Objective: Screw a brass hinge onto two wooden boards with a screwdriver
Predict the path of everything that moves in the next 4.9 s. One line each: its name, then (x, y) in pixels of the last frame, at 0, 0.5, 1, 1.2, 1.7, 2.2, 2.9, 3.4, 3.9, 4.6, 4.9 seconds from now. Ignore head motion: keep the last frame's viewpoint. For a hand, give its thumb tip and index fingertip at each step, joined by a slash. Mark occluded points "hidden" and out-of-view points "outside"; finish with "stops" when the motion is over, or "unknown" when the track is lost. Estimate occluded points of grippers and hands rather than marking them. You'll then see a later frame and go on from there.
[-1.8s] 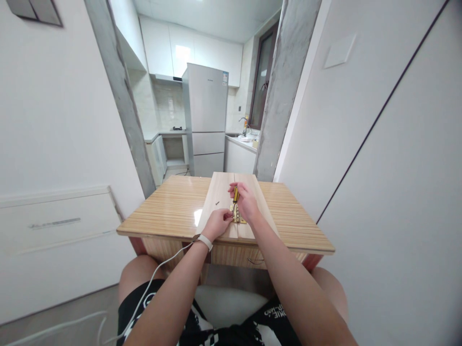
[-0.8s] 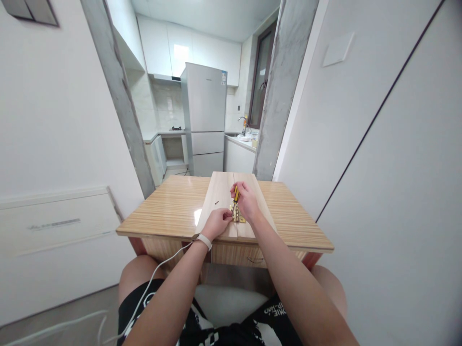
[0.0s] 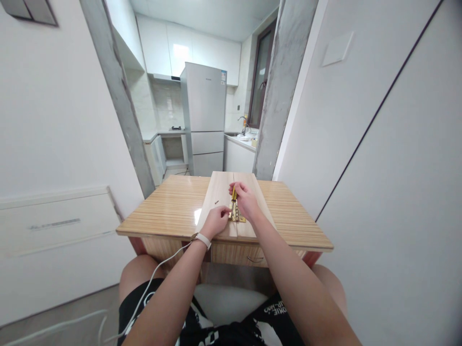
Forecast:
left hand: (228, 214)/(233, 213) (235, 201)/(230, 184) (235, 193)/(235, 187) (234, 193)/(237, 185) (235, 190)/(236, 188) (236, 189)/(236, 187) (241, 192)/(244, 188) (242, 192)/(244, 188) (240, 193)/(243, 187) stops
right hand: (235, 183)/(232, 186) (229, 187)/(234, 188) (249, 194)/(248, 200) (251, 204)/(251, 205) stops

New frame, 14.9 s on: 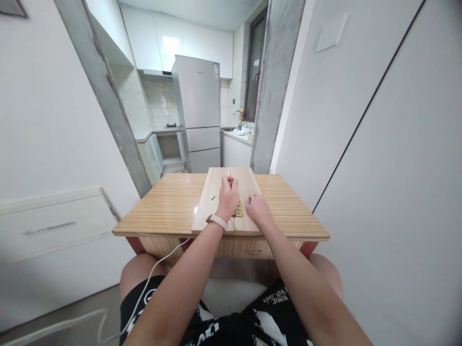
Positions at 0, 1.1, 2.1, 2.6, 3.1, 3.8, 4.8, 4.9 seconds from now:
yellow and black screwdriver: (230, 185) hidden (235, 191) hidden hidden (234, 191) (235, 195) (235, 195)

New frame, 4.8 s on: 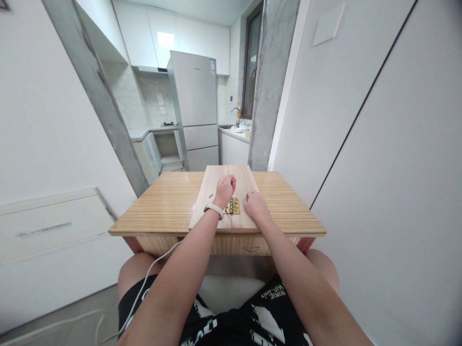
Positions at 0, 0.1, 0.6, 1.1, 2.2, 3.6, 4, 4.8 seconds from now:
yellow and black screwdriver: (232, 192) (232, 193) (230, 189) (244, 192) (259, 198) (257, 200) (255, 195) (244, 188)
small dark screw: (211, 196) (211, 196) (211, 196) (211, 196) (226, 200) hidden hidden hidden

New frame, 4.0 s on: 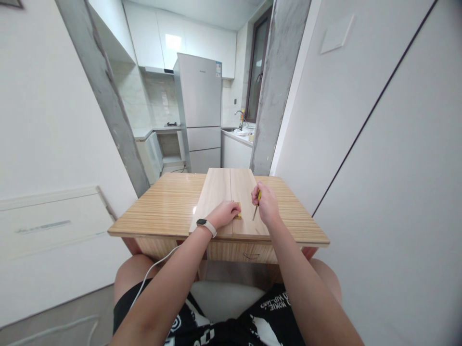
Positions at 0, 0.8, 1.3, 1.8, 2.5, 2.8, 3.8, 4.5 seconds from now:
yellow and black screwdriver: (258, 201) (247, 194) (244, 192) stops
left hand: (238, 211)/(241, 216) (237, 216)/(242, 208) (237, 216)/(242, 209) (236, 215)/(241, 210) (242, 200)/(239, 195) (240, 198)/(241, 195) (245, 200)/(242, 194) (245, 199)/(243, 193)
right hand: (258, 180)/(256, 195) (251, 175)/(247, 188) (247, 174)/(242, 186) (238, 184)/(235, 181) (234, 185)/(235, 185) (240, 185)/(233, 182) (238, 186)/(238, 187) (240, 186)/(240, 186)

